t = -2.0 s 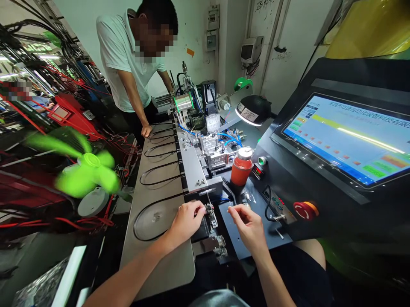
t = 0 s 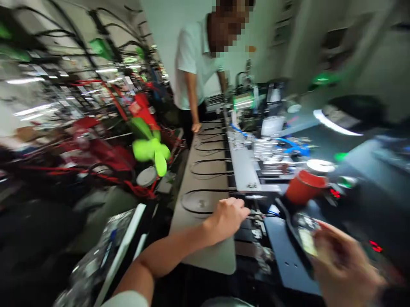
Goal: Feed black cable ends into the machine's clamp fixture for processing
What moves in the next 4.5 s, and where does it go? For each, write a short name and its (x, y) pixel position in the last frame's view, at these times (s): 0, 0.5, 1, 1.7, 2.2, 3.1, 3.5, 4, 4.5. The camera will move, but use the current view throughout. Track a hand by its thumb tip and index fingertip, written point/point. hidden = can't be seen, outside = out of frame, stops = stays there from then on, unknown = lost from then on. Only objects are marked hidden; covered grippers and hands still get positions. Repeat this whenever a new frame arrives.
black cable: hidden hidden hidden (188, 230) (183, 230) (177, 225) (178, 224) (179, 220) (179, 213)
left hand: (242, 216)/(241, 220) (147, 207)/(147, 211) unknown

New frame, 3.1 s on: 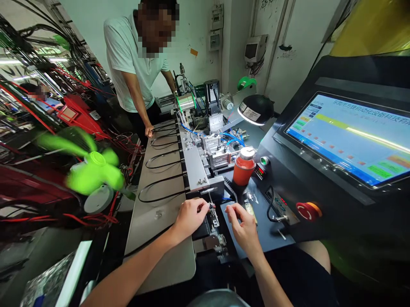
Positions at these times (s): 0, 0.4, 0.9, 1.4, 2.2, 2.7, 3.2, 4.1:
black cable: (127, 254) (127, 253) (128, 248) (129, 239) (145, 216) hidden hidden (143, 225)
left hand: (207, 204)/(209, 213) (208, 203)/(208, 211) (208, 211)/(213, 207) (197, 209)/(202, 209) (144, 218)/(145, 224) unknown
right hand: (227, 206)/(226, 217) (214, 201)/(219, 211) (215, 201)/(219, 211) (222, 202)/(218, 208) (265, 216)/(256, 213) (260, 219)/(254, 214) (246, 218)/(239, 214) (225, 218)/(223, 223)

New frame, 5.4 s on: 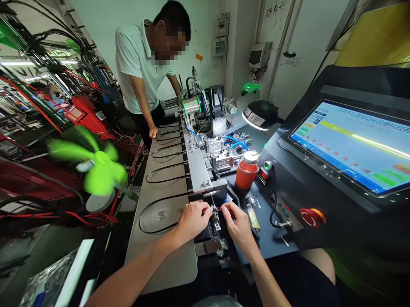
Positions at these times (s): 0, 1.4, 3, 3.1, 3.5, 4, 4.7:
black cable: (140, 222) (136, 217) (143, 197) stops
black cable: hidden hidden hidden (102, 256) (129, 265) (134, 262) (136, 265)
right hand: (224, 207)/(221, 214) (224, 202)/(225, 215) (273, 225)/(267, 224) (269, 223)/(264, 223) (229, 223)/(223, 224) (231, 222)/(228, 228) (226, 217)/(225, 227)

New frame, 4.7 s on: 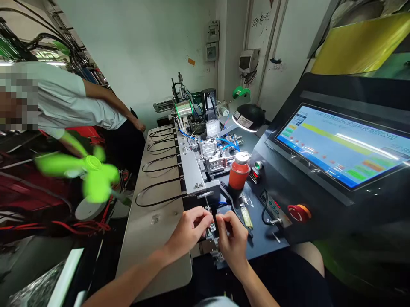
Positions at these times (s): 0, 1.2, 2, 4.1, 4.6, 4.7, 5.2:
black cable: (128, 271) (122, 258) (124, 242) hidden (138, 223) (135, 225) (142, 231)
left hand: (213, 216)/(211, 228) (203, 209)/(204, 215) (201, 213)/(207, 212) unknown
right hand: (219, 218)/(218, 228) (211, 204)/(215, 215) (218, 204)/(220, 214) (244, 222)/(239, 222) (220, 222)/(218, 227) (220, 223)/(218, 229) (223, 224)/(221, 229)

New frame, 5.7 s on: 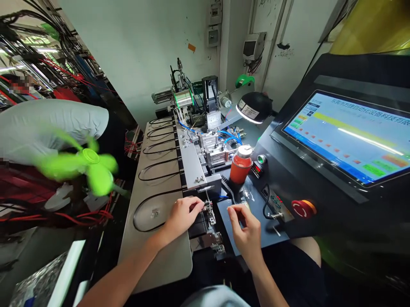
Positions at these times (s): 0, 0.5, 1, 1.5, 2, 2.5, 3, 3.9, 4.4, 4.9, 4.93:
black cable: (134, 221) (134, 220) (134, 220) (134, 220) (134, 220) (135, 219) (135, 220) (136, 219) (136, 219) (130, 214) (130, 213)
right hand: (230, 208)/(227, 214) (229, 208)/(226, 213) (223, 208)/(219, 212) (218, 212)/(208, 204) (218, 212)/(208, 205) (219, 210)/(210, 205) (218, 211)/(209, 204) (218, 205)/(210, 204) (213, 198)/(218, 209) stops

